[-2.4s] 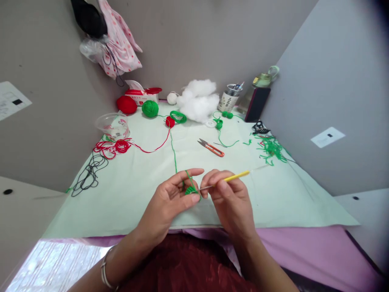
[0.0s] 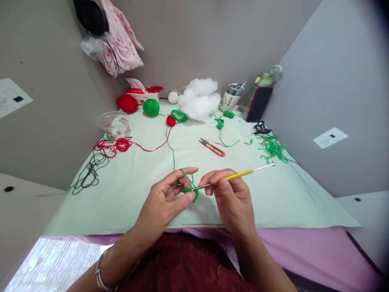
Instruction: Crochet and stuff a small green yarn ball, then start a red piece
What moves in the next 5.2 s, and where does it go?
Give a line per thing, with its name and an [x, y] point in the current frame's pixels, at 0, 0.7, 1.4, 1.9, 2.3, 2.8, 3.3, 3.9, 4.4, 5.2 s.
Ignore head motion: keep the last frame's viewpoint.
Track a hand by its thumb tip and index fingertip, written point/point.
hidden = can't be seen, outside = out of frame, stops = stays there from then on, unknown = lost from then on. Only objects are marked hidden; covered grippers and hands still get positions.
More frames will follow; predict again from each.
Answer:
yellow-handled crochet hook: [234, 176] [211, 229] [241, 181] [236, 182] [233, 177] [233, 190] [233, 179] [231, 219] [240, 180] [235, 228]
left hand: [197, 191]/[197, 171] [196, 189]/[195, 169] [196, 193]/[201, 175] [201, 194]/[201, 169] [194, 192]/[203, 170] [204, 193]/[189, 156] [198, 189]/[192, 161] [199, 187]/[192, 163] [198, 187]/[194, 164] [200, 187]/[198, 166]
right hand: [219, 178]/[209, 184] [199, 197]/[184, 194] [224, 182]/[215, 186] [216, 183]/[208, 184] [224, 177]/[216, 183] [211, 190]/[205, 186] [221, 177]/[212, 183] [208, 195]/[198, 191] [222, 179]/[209, 183] [207, 198]/[198, 192]

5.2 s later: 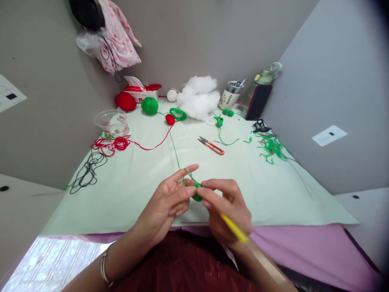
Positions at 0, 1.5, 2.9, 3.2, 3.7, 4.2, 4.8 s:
yellow-handled crochet hook: [232, 226] [240, 178] [240, 181] [233, 173] [235, 177] [248, 195] [242, 187]
left hand: [198, 185]/[196, 164] [197, 192]/[197, 170] [203, 192]/[200, 166] [197, 194]/[208, 170] [204, 195]/[202, 171] [197, 193]/[199, 173] [201, 189]/[202, 169]
right hand: [205, 196]/[196, 190] [222, 180]/[211, 184] [218, 180]/[208, 183] [226, 172]/[216, 183] [221, 177]/[211, 182] [219, 193]/[206, 192] [221, 183]/[211, 186]

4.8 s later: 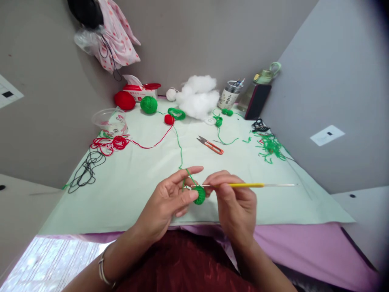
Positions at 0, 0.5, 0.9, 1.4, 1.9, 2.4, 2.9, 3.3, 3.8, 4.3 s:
yellow-handled crochet hook: [241, 186] [252, 189] [232, 175] [238, 176] [243, 215] [241, 193] [232, 172] [244, 186] [250, 197] [243, 184]
small green crochet piece: [199, 195] [191, 190] [196, 195] [193, 193] [190, 190] [195, 194] [197, 196] [193, 192] [192, 191] [195, 194]
left hand: [200, 189]/[201, 168] [197, 184]/[201, 171] [201, 195]/[200, 169] [198, 195]/[199, 169] [192, 190]/[198, 175] [198, 192]/[200, 171] [202, 194]/[202, 169] [196, 193]/[200, 172] [194, 192]/[200, 174] [198, 191]/[198, 166]
right hand: [221, 183]/[210, 185] [220, 185]/[211, 183] [218, 175]/[210, 181] [222, 179]/[211, 185] [212, 200]/[199, 200] [216, 189]/[205, 191] [224, 172]/[216, 181] [222, 185]/[212, 189] [221, 192]/[209, 193] [222, 183]/[212, 184]

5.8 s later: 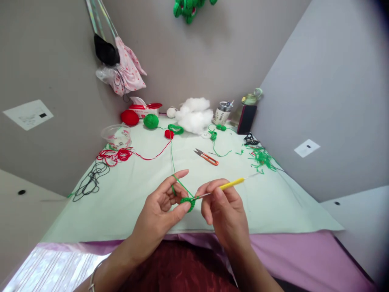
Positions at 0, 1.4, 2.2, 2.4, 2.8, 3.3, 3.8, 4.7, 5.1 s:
yellow-handled crochet hook: [227, 186] [227, 224] [239, 193] [238, 198] [237, 204] [238, 194] [210, 225] [223, 183] [228, 190]
small green crochet piece: [188, 204] [187, 199] [192, 202] [188, 201] [188, 209] [189, 211] [188, 195] [188, 203] [184, 200]
left hand: [193, 201]/[188, 172] [188, 198]/[184, 176] [194, 200]/[193, 175] [188, 201]/[194, 179] [191, 207]/[193, 179] [190, 207]/[198, 189] [194, 193]/[192, 173] [193, 203]/[193, 179] [190, 201]/[191, 178]
right hand: [214, 186]/[208, 193] [200, 204]/[192, 200] [220, 193]/[212, 196] [217, 198]/[207, 198] [212, 205]/[205, 206] [219, 199]/[212, 202] [194, 201]/[187, 196] [212, 184]/[205, 191] [209, 192]/[200, 196]

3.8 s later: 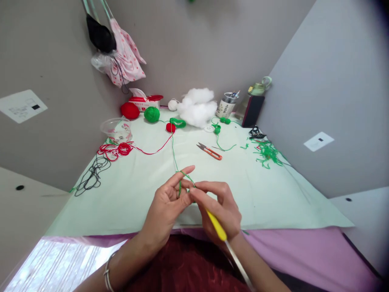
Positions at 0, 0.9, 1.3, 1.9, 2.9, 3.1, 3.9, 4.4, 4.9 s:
yellow-handled crochet hook: [216, 224] [230, 179] [236, 187] [225, 228] [231, 186] [226, 182] [244, 201] [242, 212] [239, 221]
small green crochet piece: [191, 191] [192, 200] [188, 197] [193, 202] [196, 200] [195, 203] [186, 197] [185, 194] [187, 194]
left hand: [198, 190]/[195, 168] [197, 200]/[197, 174] [194, 198]/[195, 174] [196, 191]/[196, 171] [198, 194]/[202, 177] [193, 196]/[204, 180] [193, 197]/[198, 178] [193, 194]/[195, 180] [193, 192]/[191, 174]
right hand: [198, 197]/[191, 193] [219, 180]/[210, 188] [215, 189]/[205, 193] [204, 198]/[194, 197] [208, 185]/[202, 187] [213, 181]/[206, 186] [215, 198]/[204, 198] [214, 203]/[200, 202] [210, 203]/[199, 202]

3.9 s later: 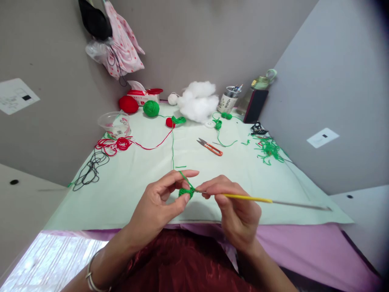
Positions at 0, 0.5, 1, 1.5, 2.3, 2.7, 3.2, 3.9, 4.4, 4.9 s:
yellow-handled crochet hook: [246, 198] [245, 209] [241, 219] [245, 211] [227, 229] [241, 196] [240, 186] [231, 184] [230, 174] [236, 208]
left hand: [193, 193]/[198, 174] [193, 190]/[195, 176] [193, 188]/[191, 170] [190, 186]/[188, 168] [196, 188]/[192, 167] [191, 185]/[191, 164] [192, 190]/[192, 166] [193, 183]/[196, 167] [192, 192]/[196, 172] [190, 188]/[193, 172]
right hand: [216, 195]/[204, 194] [215, 200]/[200, 199] [210, 200]/[199, 198] [213, 198]/[202, 197] [200, 201]/[192, 196] [213, 189]/[205, 188] [217, 185]/[208, 187] [211, 181]/[202, 181] [217, 177]/[207, 183] [208, 197]/[196, 197]

